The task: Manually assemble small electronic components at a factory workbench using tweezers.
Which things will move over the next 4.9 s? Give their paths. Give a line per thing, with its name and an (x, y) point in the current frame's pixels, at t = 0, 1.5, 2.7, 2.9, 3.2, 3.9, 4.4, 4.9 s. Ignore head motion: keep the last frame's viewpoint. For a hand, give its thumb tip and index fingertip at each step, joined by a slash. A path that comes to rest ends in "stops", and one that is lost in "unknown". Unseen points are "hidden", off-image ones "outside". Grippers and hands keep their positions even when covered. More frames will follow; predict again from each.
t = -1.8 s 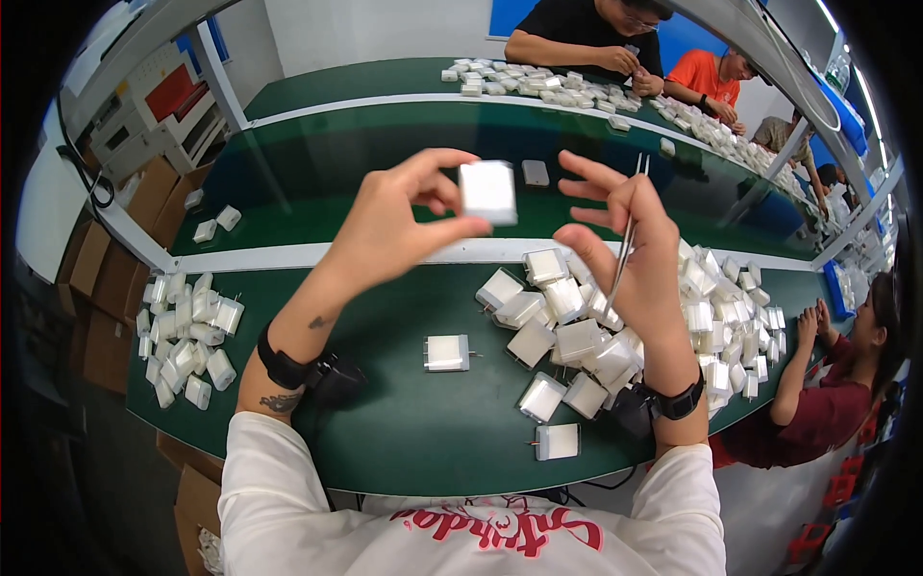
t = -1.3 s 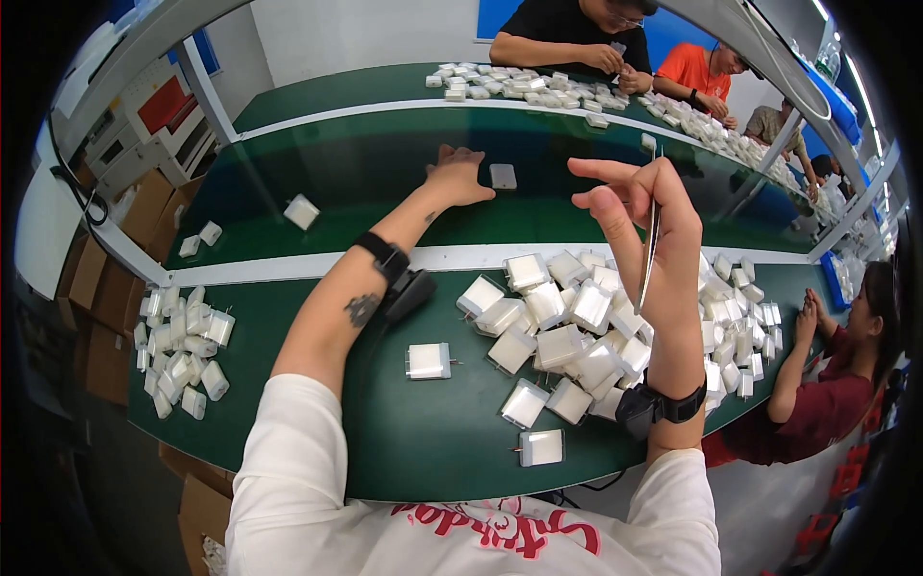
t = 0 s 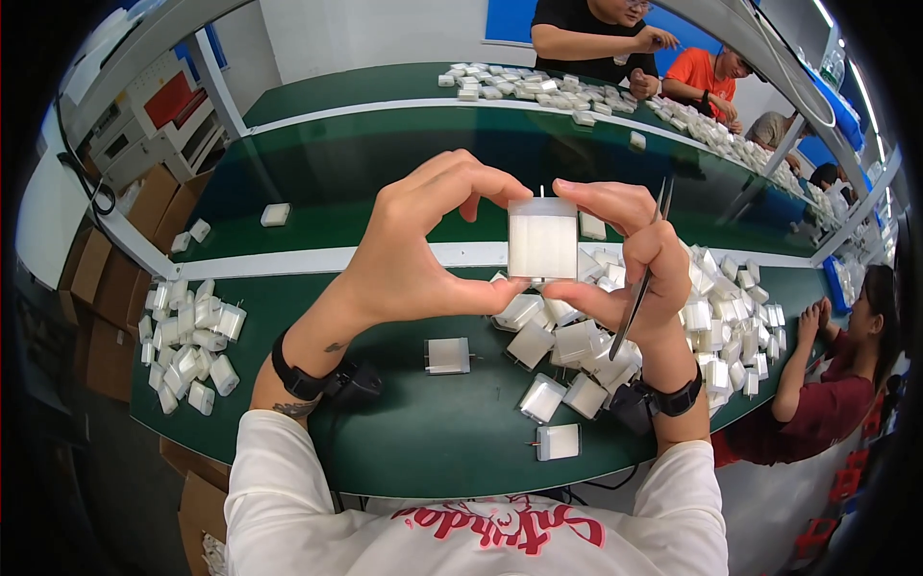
metal tweezers: (642, 271) (670, 223) (615, 247) (604, 254) (618, 252) (587, 241) (517, 125) (485, 124)
white plastic cartridge: (542, 239) (380, 207) stops
white plastic cartridge: (593, 225) (593, 225) (534, 223) (519, 226) (528, 218) (488, 202) (387, 214) (313, 229)
left hand: (499, 268)/(516, 203) (464, 206)/(439, 161) (510, 263)/(511, 203) (501, 232)/(511, 205) (514, 275)/(514, 182) (480, 232)/(470, 176) (426, 244)/(422, 213) (409, 244)/(423, 227)
right hand: (540, 291)/(627, 266) (614, 185)/(657, 198) (536, 273)/(599, 245) (530, 266)/(589, 248) (537, 272)/(605, 238) (534, 242)/(578, 230) (504, 130)/(510, 119) (483, 121)/(476, 112)

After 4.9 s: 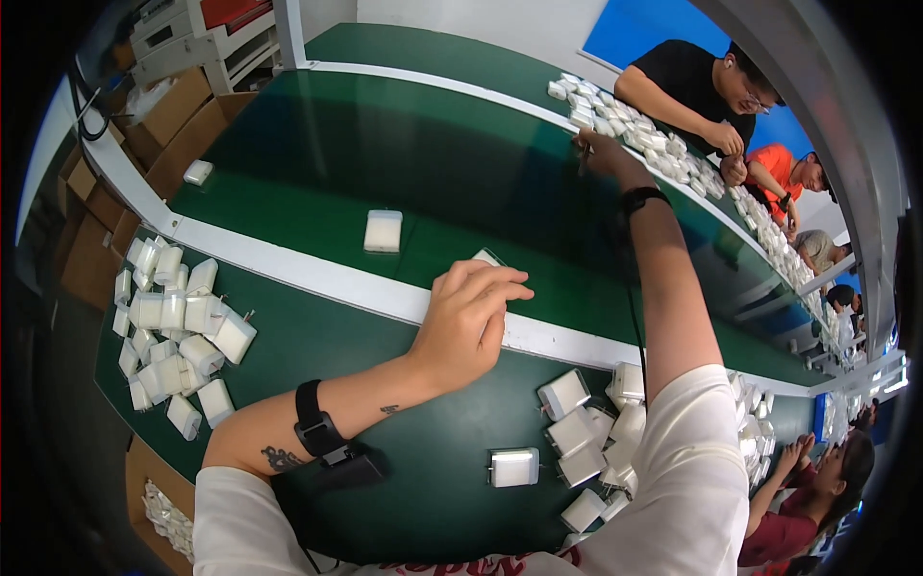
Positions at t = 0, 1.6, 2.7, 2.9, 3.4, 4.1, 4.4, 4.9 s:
metal tweezers: (584, 158) (715, 492) (671, 463) (701, 441) (712, 424) (716, 472) (715, 476) (741, 466)
white plastic cartridge: hidden (707, 542) (688, 511) (596, 334) (519, 330) stops
white plastic cartridge: hidden (653, 343) (653, 343) (653, 343) (598, 289) (672, 470) (674, 460) (695, 452)
left hand: (495, 309)/(521, 297) (611, 495)/(683, 437) (598, 465)/(635, 408) (540, 327)/(538, 271) (567, 293)/(573, 251) (622, 468)/(683, 435) (624, 463)/(684, 426) (632, 453)/(686, 408)
right hand: (584, 156)/(578, 140) (642, 506)/(712, 483) (611, 468)/(665, 453) (645, 438)/(699, 436) (715, 395)/(698, 389) (636, 478)/(705, 468) (635, 479)/(706, 469) (745, 516)/(721, 479)

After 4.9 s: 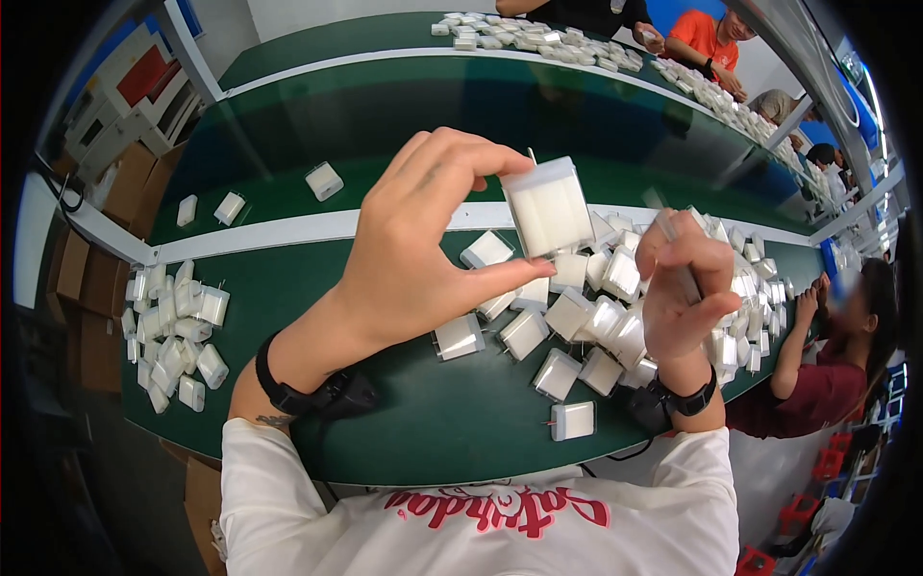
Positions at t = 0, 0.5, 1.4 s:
metal tweezers: (675, 245) (604, 277) (682, 270)
white plastic cartridge: (548, 207) (555, 217) (568, 236)
right hand: (715, 305)/(666, 275) (649, 308)/(615, 309) (652, 345)/(646, 291)

